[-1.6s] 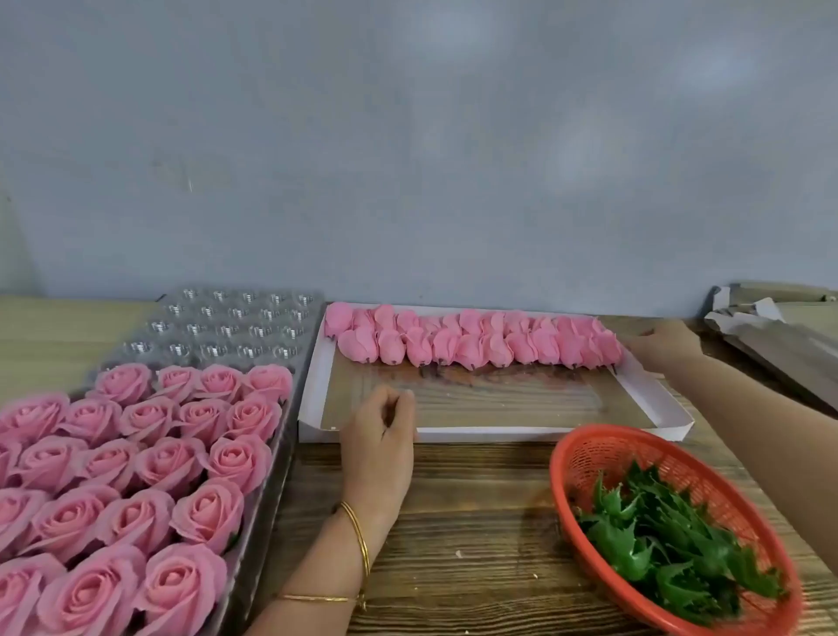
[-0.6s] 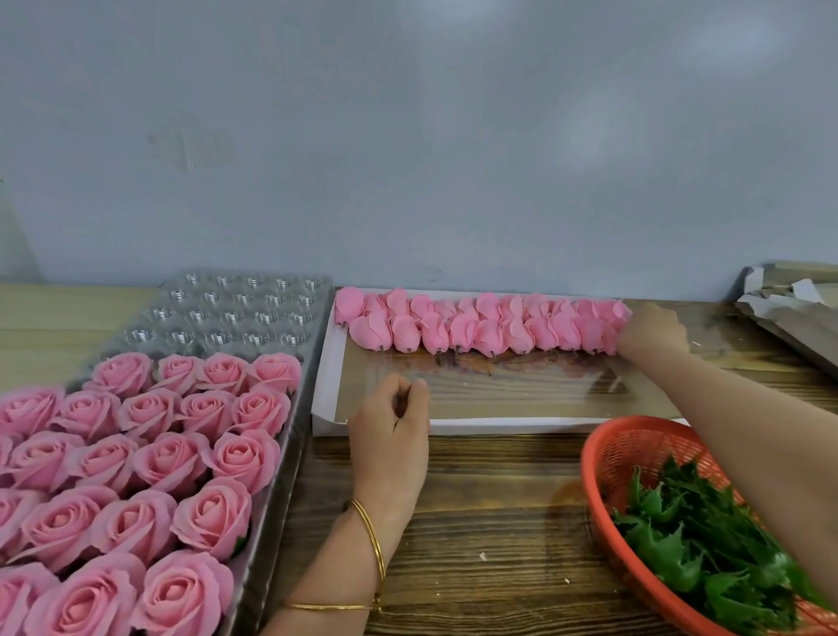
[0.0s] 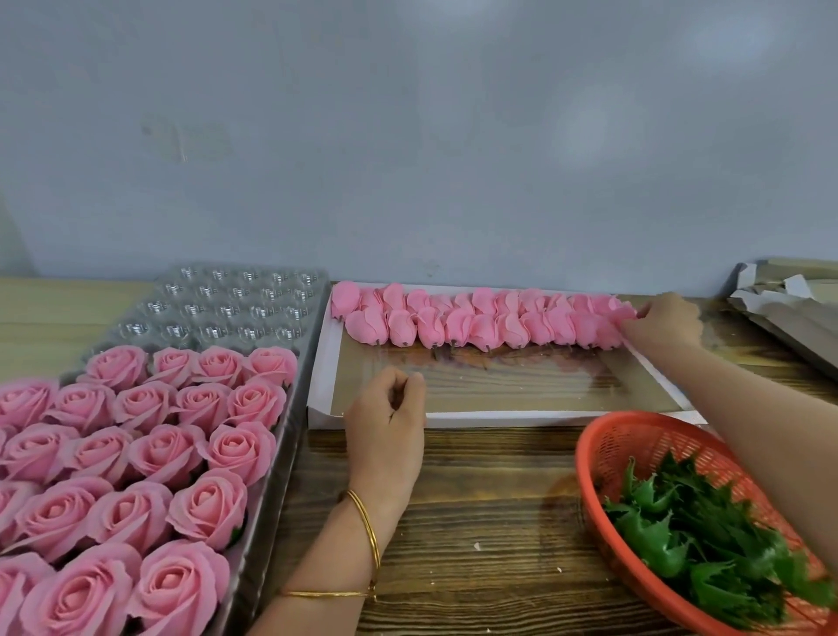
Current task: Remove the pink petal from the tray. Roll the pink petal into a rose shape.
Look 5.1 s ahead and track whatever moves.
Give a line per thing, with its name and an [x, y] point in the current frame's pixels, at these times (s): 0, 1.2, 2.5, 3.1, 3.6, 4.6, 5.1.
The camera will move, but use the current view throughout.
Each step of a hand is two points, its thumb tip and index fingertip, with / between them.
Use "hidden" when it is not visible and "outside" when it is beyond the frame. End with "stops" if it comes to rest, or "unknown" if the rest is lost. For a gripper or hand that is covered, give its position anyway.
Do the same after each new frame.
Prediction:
pink petal rosebud: [621, 315] [403, 356] [419, 404] [419, 397] [414, 403] [415, 405] [426, 412]
left hand: [414, 374]/[422, 407] [436, 367]/[441, 349] [459, 392]/[460, 406] [454, 381]/[455, 381] [457, 384]/[460, 393] [459, 386]/[469, 393] [472, 395]/[462, 427]
right hand: [621, 312]/[640, 333] [417, 380]/[415, 369] [435, 387]/[434, 393] [414, 449]/[426, 381] [426, 443]/[428, 368] [455, 429]/[441, 377] [413, 407]/[426, 390]

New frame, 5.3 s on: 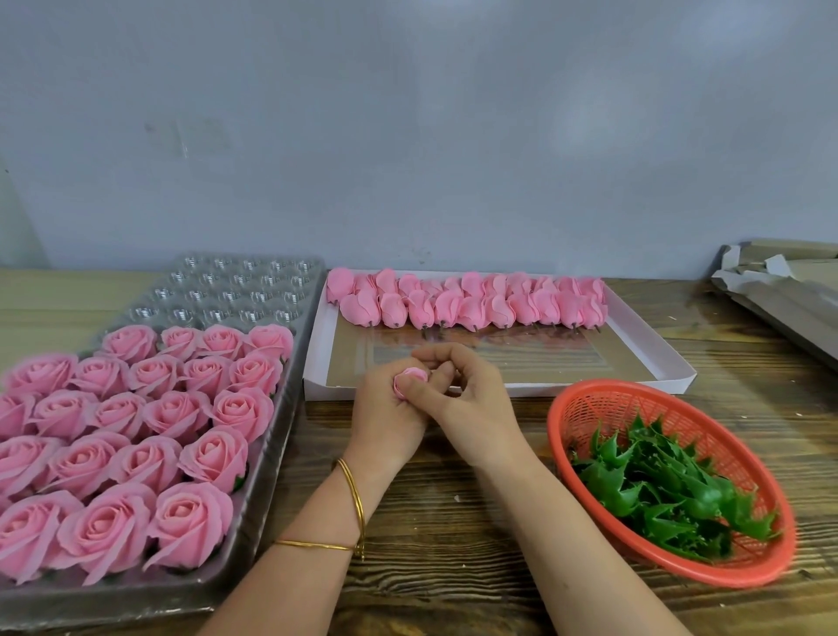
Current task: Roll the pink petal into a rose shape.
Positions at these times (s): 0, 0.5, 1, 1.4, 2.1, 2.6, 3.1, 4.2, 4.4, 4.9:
pink petal rosebud: [409, 382] [392, 371] [394, 367] [395, 371] [393, 367] [401, 373] [403, 381] [386, 368] [387, 367] [394, 371]
left hand: [448, 367]/[440, 400] [428, 333]/[432, 367] [443, 346]/[448, 363] [443, 350]/[441, 372] [443, 350]/[443, 368] [431, 358]/[440, 379] [444, 362]/[448, 385] [425, 335]/[431, 360] [427, 336]/[434, 359] [437, 354]/[438, 367]
right hand: [394, 382]/[409, 355] [432, 368]/[413, 364] [403, 410]/[397, 365] [404, 421]/[387, 380] [403, 414]/[384, 369] [423, 358]/[417, 356] [401, 371]/[411, 354] [411, 403]/[397, 368] [389, 419]/[396, 362] [401, 410]/[409, 346]

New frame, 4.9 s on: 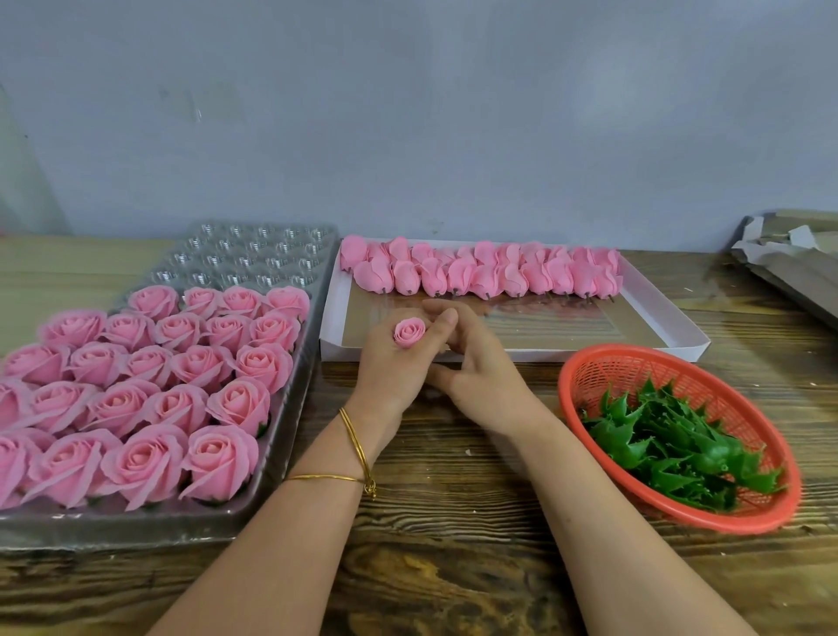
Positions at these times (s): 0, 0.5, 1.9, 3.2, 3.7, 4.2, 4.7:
left hand: [450, 315]/[451, 328] [449, 312]/[457, 318] [424, 309]/[431, 328] [454, 311]/[452, 324] [445, 302]/[456, 324] [454, 312]/[453, 328] [453, 317]/[455, 341]
right hand: [414, 370]/[423, 308] [413, 363]/[433, 298] [434, 343]/[417, 333] [417, 371]/[407, 329] [414, 376]/[419, 334] [429, 367]/[418, 333] [415, 332]/[430, 319]

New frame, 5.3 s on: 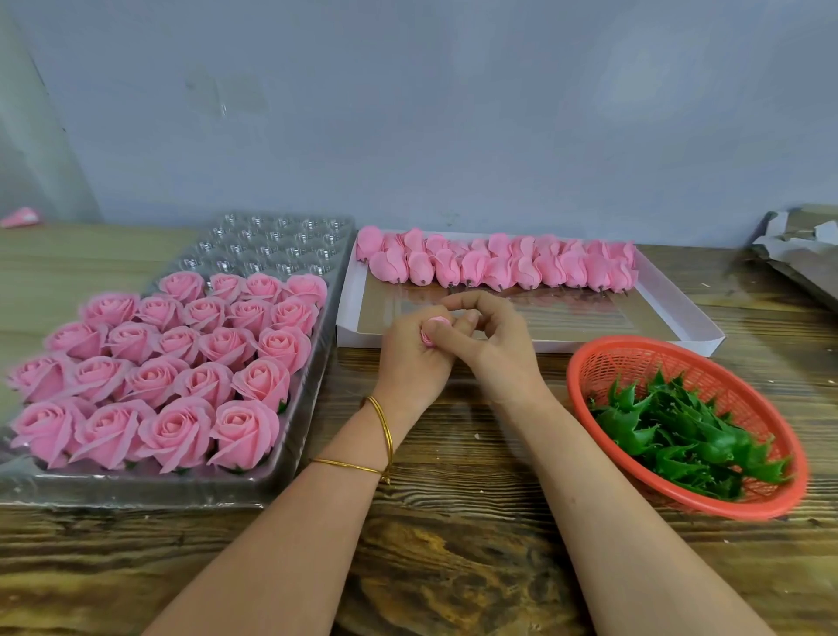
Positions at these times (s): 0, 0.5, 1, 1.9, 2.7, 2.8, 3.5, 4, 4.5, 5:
pink petal rosebud: [432, 330] [422, 321] [419, 316] [424, 317] [428, 329] [427, 329] [423, 322] [415, 313] stops
left hand: [472, 315]/[455, 347] [448, 296]/[449, 330] [469, 294]/[468, 315] [469, 306]/[476, 312] [472, 310]/[474, 318] [474, 309]/[478, 317] [454, 302]/[461, 321] [452, 286]/[455, 314] [455, 294]/[451, 336] [452, 282]/[449, 332]
right hand: [424, 329]/[436, 309] [453, 315]/[441, 316] [428, 352]/[429, 322] [428, 356]/[419, 315] [428, 310]/[448, 289] [428, 311]/[448, 289] [433, 309]/[431, 316] [422, 356]/[426, 324] [426, 352]/[415, 332] [424, 356]/[427, 327]

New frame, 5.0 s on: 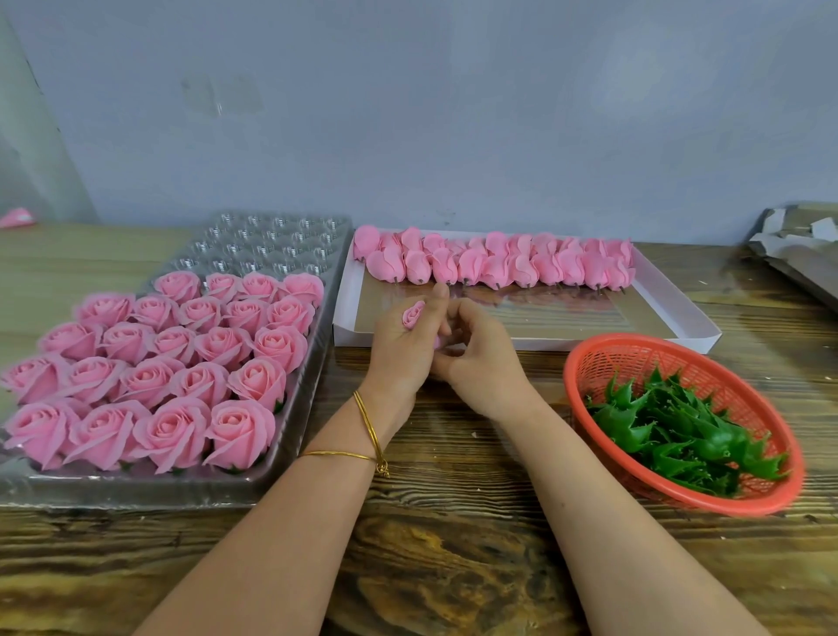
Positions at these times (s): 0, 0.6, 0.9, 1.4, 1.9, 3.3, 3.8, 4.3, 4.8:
left hand: [448, 280]/[446, 331] [443, 283]/[441, 333] [439, 276]/[441, 326] [452, 294]/[458, 307] [449, 296]/[445, 330] [445, 297]/[461, 322] [442, 280]/[444, 327] [450, 283]/[448, 329] [435, 276]/[438, 330]
right hand: [420, 354]/[423, 326] [418, 356]/[411, 330] [419, 356]/[425, 325] [421, 344]/[408, 318] [442, 305]/[436, 302] [434, 304]/[429, 308] [414, 358]/[430, 320] [421, 348]/[418, 335] [414, 357]/[420, 318]

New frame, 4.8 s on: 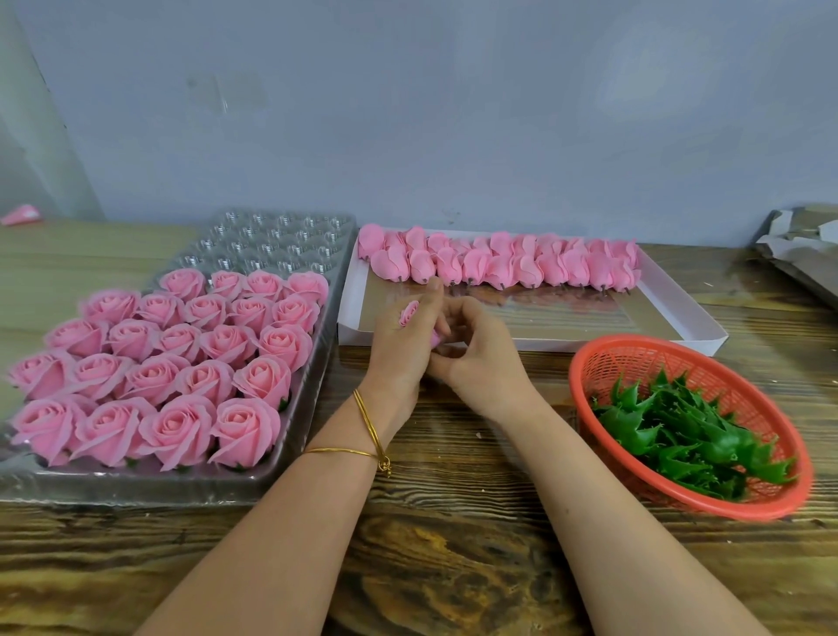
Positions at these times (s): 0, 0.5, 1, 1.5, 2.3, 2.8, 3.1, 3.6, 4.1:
pink petal rosebud: [410, 313] [412, 314] [416, 312] [423, 315] [427, 329] [425, 329] [421, 318] stops
left hand: [441, 276]/[443, 330] [453, 285]/[450, 329] [456, 282]/[458, 323] [463, 293]/[471, 307] [465, 304]/[472, 309] [459, 303]/[470, 311] [449, 291]/[436, 338] [443, 293]/[424, 341] [445, 294]/[431, 339]
right hand: [419, 357]/[425, 317] [425, 348]/[416, 328] [424, 350]/[423, 317] [428, 348]/[418, 312] [429, 318]/[436, 307] [427, 314]/[433, 312] [485, 276]/[478, 287] [637, 365]/[600, 340] [632, 418]/[597, 379]

